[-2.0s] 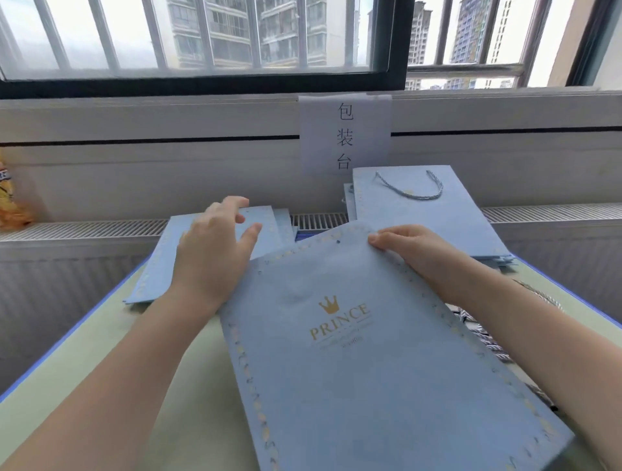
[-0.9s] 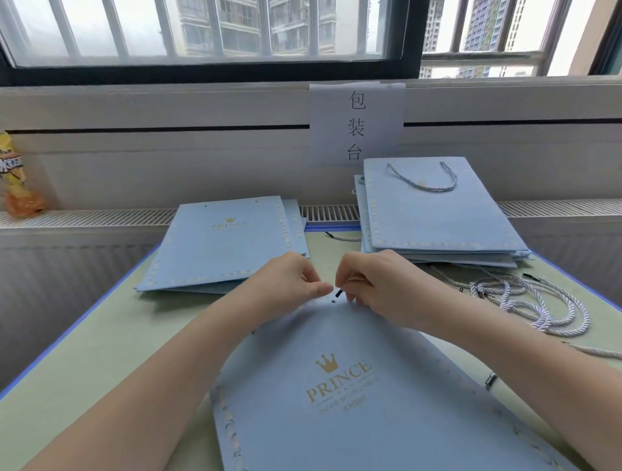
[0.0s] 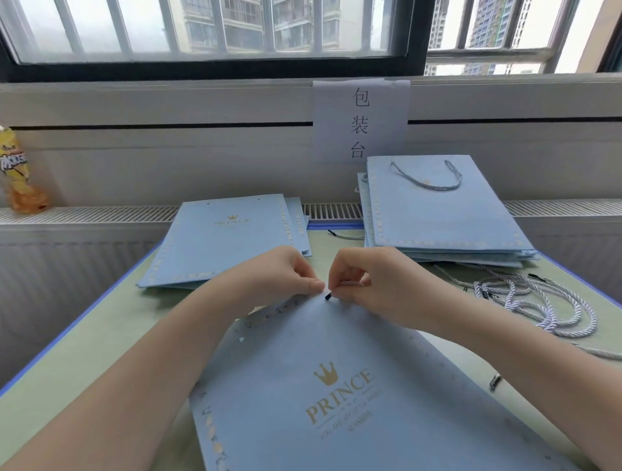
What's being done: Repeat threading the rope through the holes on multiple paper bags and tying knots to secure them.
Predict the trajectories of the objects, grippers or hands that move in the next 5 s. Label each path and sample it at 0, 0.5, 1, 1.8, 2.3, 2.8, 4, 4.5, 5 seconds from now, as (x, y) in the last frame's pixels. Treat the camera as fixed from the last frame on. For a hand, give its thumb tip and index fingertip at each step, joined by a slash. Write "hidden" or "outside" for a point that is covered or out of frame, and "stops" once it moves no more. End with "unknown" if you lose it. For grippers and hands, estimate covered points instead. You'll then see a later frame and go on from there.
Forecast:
light blue PRINCE paper bag: (362, 408) (365, 399) (365, 398) (380, 397) (382, 402) (382, 393) (405, 384) (405, 384) (394, 390)
silver twisted rope with black tips: (338, 291) (347, 278) (338, 276) (348, 281) (427, 314) (392, 248) (352, 221) (342, 251) (346, 297)
left hand: (328, 285)/(318, 300) (328, 271)/(327, 287) (317, 269)/(325, 279) (326, 296)/(342, 299) (322, 307)/(335, 314) (320, 271)/(315, 284) (288, 183)/(302, 193) (336, 245)/(321, 262) (297, 288)/(285, 293)
right hand: (332, 290)/(329, 288) (332, 277)/(326, 280) (330, 270)/(324, 268) (336, 270)/(330, 267) (335, 273)/(336, 278) (365, 212)/(356, 220) (379, 230)/(356, 220) (335, 249)/(335, 260) (309, 292)/(325, 302)

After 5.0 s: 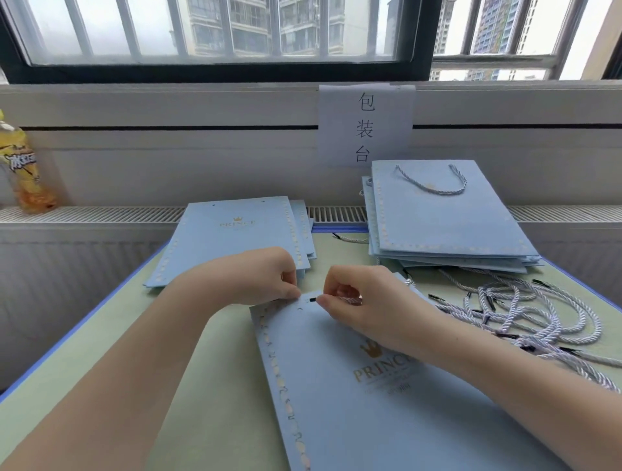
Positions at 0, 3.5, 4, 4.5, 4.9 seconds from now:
light blue PRINCE paper bag: (398, 393) (387, 384) (381, 399) (384, 381) (392, 372)
silver twisted rope with black tips: (352, 300) (325, 263) (326, 249) (360, 263) (392, 241)
left hand: (302, 290)/(290, 295) (289, 259)/(276, 266) (288, 313)/(312, 307) (311, 270)/(333, 249) (306, 265)/(335, 233)
right hand: (315, 295)/(330, 305) (325, 242)/(352, 275) (334, 248)/(318, 262) (319, 265)/(309, 269) (334, 242)/(321, 242)

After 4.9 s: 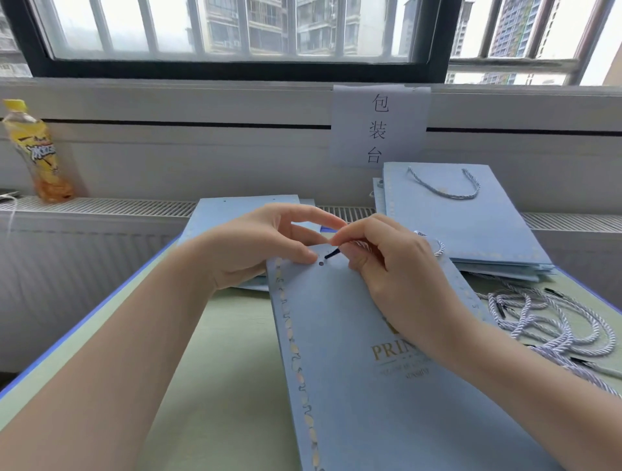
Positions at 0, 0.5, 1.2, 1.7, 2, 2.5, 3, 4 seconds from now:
light blue PRINCE paper bag: (398, 374) (397, 373) (405, 374) (402, 380) (400, 377) (415, 369) (405, 346) (344, 318)
silver twisted rope with black tips: (403, 243) (414, 242) (370, 258) (365, 263) (337, 260) (363, 231) (380, 241) (302, 175)
left hand: (315, 263)/(346, 233) (303, 247)/(342, 232) (300, 246)/(323, 231) (310, 281)/(321, 281) (315, 268)/(328, 274) (322, 208)/(338, 237) (304, 224)/(323, 224) (294, 181)/(277, 204)
right hand: (344, 241)/(332, 242) (342, 245)/(335, 249) (320, 256)/(329, 243) (315, 265)/(329, 259) (333, 244)/(342, 252) (371, 219)/(366, 220) (427, 179)/(415, 171) (378, 225)/(385, 245)

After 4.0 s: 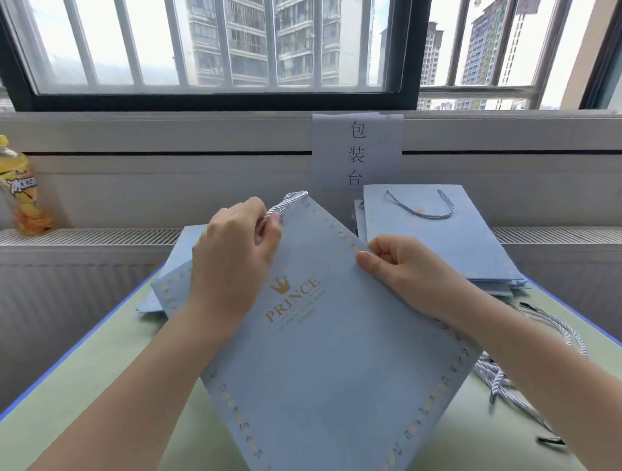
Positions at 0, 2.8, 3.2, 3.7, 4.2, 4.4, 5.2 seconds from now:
light blue PRINCE paper bag: (326, 345) (348, 299) (304, 367) (318, 375) (365, 416) stops
silver twisted rope with black tips: hidden hidden (454, 337) (445, 335) (373, 272) (371, 283) (358, 326)
left hand: (272, 213)/(256, 235) (219, 188)/(252, 206) (238, 239)/(240, 231) (246, 248)/(245, 243) (345, 264)/(326, 247) (380, 282)/(378, 289) (313, 283)/(301, 297)
right hand: (355, 250)/(364, 270) (392, 235)/(384, 240) (393, 276)/(407, 295) (408, 292)/(424, 305) (378, 223)/(384, 213) (369, 225)/(363, 226) (378, 372)/(387, 364)

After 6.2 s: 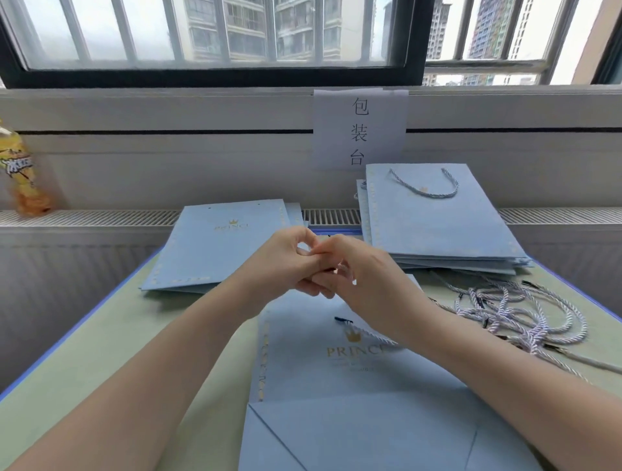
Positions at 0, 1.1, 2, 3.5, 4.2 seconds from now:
light blue PRINCE paper bag: (369, 388) (369, 404) (379, 390) (392, 388) (384, 381)
silver twisted rope with black tips: (374, 332) (402, 378) (421, 373) (459, 352) (446, 347)
left hand: (342, 251)/(327, 256) (300, 281)/(293, 294) (314, 267)/(324, 269) (332, 258)/(332, 279) (331, 242)/(318, 274)
right hand: (316, 272)/(309, 253) (320, 283)/(322, 286) (315, 276)/(321, 277) (322, 267)/(327, 267) (310, 278)/(326, 273)

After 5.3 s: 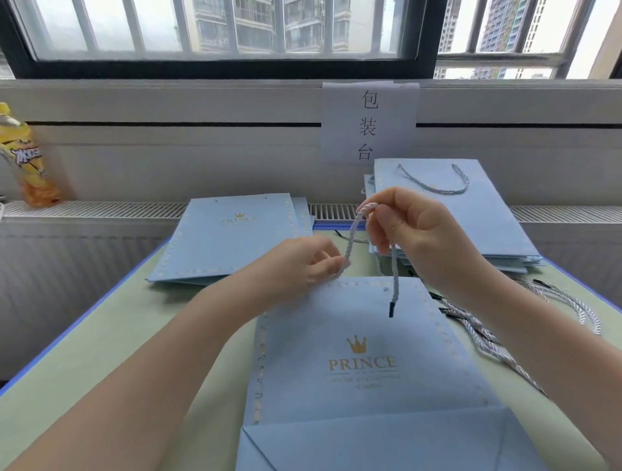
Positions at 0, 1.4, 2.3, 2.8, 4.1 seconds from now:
light blue PRINCE paper bag: (371, 388) (381, 404) (360, 390) (355, 389) (374, 391)
silver twisted rope with black tips: (369, 209) (413, 282) (357, 351) (358, 351) (369, 266)
left hand: (346, 260)/(338, 266) (379, 314)/(371, 293) (342, 274)/(327, 278) (334, 268)/(325, 278) (339, 268)/(321, 289)
right hand: (373, 208)/(360, 217) (390, 208)/(389, 206) (345, 271)/(360, 274) (341, 271)/(339, 272) (363, 219)/(359, 229)

